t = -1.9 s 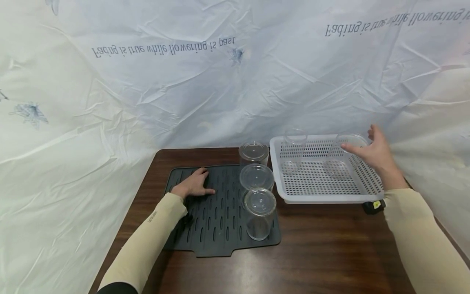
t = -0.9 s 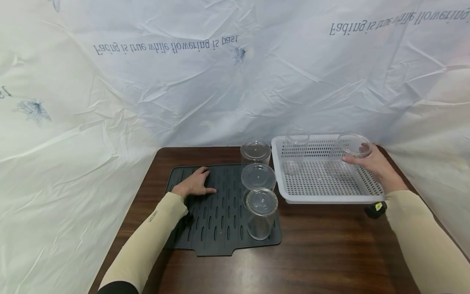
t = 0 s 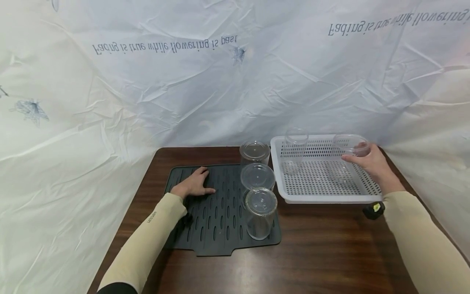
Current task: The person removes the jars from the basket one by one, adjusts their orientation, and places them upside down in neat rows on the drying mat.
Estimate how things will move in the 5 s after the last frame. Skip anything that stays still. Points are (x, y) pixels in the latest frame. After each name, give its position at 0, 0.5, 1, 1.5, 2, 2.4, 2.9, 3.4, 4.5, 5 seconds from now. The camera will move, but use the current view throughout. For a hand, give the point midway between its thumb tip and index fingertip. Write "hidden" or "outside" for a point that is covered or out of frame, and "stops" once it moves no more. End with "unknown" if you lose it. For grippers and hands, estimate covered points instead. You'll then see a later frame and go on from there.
wide clear plastic jar: (346, 158) (346, 157) (346, 156) (343, 150) (342, 141) (335, 134) (320, 125) (302, 119) (271, 125) (261, 129)
right hand: (356, 150) (354, 148) (354, 146) (350, 144) (344, 137) (340, 127) (327, 119) (310, 118) (276, 125) (268, 129)

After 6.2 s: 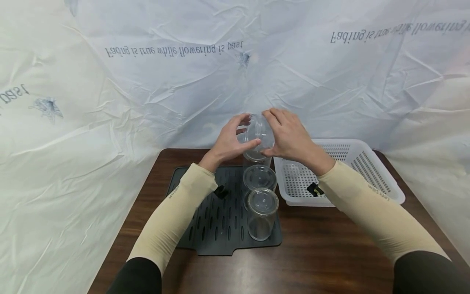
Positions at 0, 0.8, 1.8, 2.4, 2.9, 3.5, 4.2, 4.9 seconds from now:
wide clear plastic jar: (260, 132) (272, 130) (275, 130) (274, 129) (275, 130) (273, 127) (261, 126) (248, 131)
left hand: (256, 126) (253, 125) (251, 124) (251, 124) (252, 124) (242, 130) (225, 151) (216, 174)
right hand: (264, 133) (281, 114) (297, 119) (297, 126) (297, 127) (295, 119) (281, 117) (262, 120)

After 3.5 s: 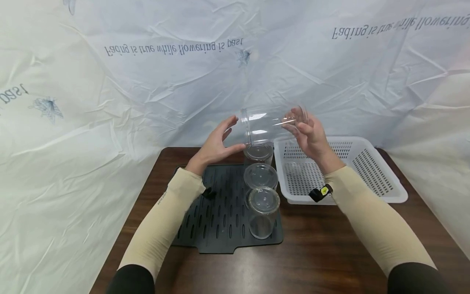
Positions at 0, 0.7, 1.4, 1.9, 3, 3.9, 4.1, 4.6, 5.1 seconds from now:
wide clear plastic jar: (274, 126) (261, 124) (248, 130) (241, 133) (231, 145) (228, 157) (228, 161) (228, 165) (229, 167)
left hand: (243, 128) (225, 150) (217, 172) (216, 179) (215, 185) unknown
right hand: (296, 117) (281, 115) (262, 118) (250, 121) (233, 133) (227, 147) (227, 150) (226, 155) (226, 158)

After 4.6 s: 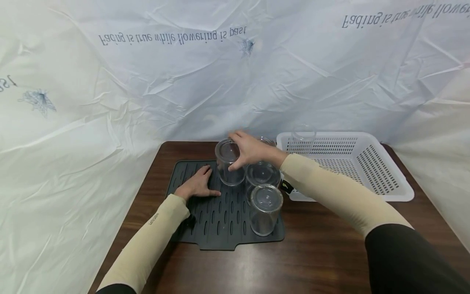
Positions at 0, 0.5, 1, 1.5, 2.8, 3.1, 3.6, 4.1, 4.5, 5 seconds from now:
right hand: (228, 151) (228, 154) (227, 155) (227, 155) (259, 107) (278, 99) (303, 106) (311, 119) (312, 127) (313, 130)

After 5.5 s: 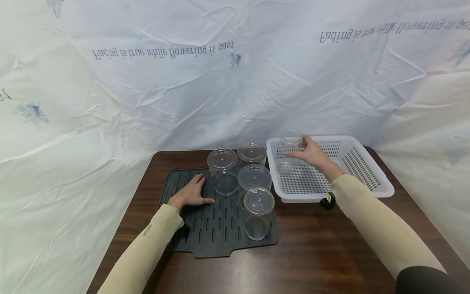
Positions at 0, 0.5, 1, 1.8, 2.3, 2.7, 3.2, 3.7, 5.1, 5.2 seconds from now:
slim clear plastic jar: (289, 153) (289, 152) (290, 151) (293, 149) (296, 144) (298, 137) (296, 128) (292, 116) (269, 119) (267, 120)
right hand: (295, 143) (291, 143) (290, 145) (293, 142) (296, 138) (298, 134) (297, 127) (297, 119) (271, 122) (270, 123)

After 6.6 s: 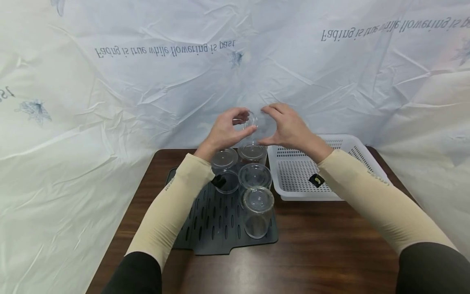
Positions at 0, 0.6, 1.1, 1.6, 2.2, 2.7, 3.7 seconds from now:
slim clear plastic jar: (267, 123) (273, 124) (274, 124) (275, 123) (277, 124) (277, 123) (272, 125)
left hand: (255, 119) (253, 119) (252, 118) (252, 118) (253, 119) (251, 118) (213, 124)
right hand: (262, 126) (282, 105) (301, 102) (304, 110) (302, 120) (303, 118) (300, 109)

